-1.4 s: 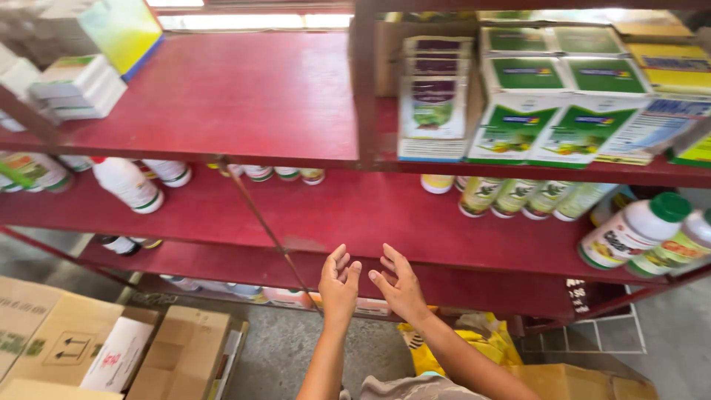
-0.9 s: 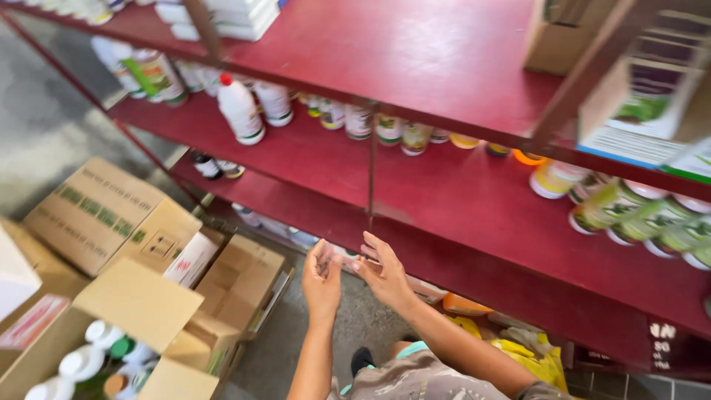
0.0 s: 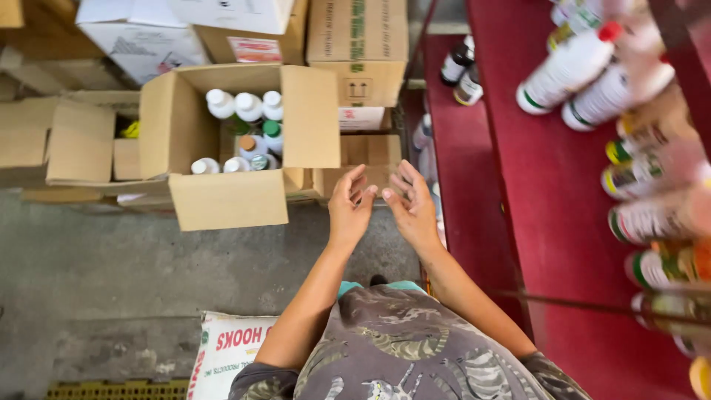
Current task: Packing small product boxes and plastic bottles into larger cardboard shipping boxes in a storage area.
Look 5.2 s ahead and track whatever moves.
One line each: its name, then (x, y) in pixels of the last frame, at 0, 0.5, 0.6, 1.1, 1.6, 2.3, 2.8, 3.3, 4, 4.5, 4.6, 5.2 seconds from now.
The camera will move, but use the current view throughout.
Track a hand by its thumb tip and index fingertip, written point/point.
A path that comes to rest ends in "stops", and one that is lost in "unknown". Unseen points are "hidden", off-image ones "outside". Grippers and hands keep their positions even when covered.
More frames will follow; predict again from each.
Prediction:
white plastic bottle with dark green cap: (262, 163) (262, 163) (262, 163) (266, 190) (274, 200) (271, 171) (315, 153) (398, 234) outside outside outside outside
left hand: (373, 188)/(362, 166) (290, 145)/(280, 129) (274, 142)/(265, 128) (261, 183)/(260, 178) (270, 200)/(272, 199) (251, 172)/(255, 172) (300, 147)/(315, 151) (383, 205)/(395, 223) outside outside outside outside
right hand: (387, 192)/(405, 162) (292, 147)/(300, 119) (273, 145)/(282, 117) (256, 186)/(251, 162) (269, 199)/(263, 188) (240, 154)/(240, 129) (274, 129)/(286, 86) (379, 242)/(424, 220) outside outside outside outside

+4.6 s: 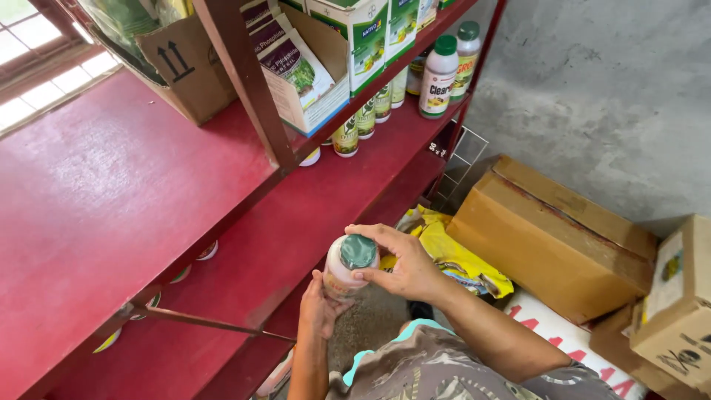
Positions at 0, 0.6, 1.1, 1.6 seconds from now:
white plastic bottle with dark green cap: (350, 264) (372, 154) (370, 129) (377, 123)
left hand: (314, 271)/(335, 269) (340, 177)/(351, 172) (350, 151)/(356, 149) (359, 145)/(356, 144)
right hand: (357, 276)/(350, 230) (382, 141)/(374, 110) (369, 120)/(366, 105) (378, 109)/(375, 87)

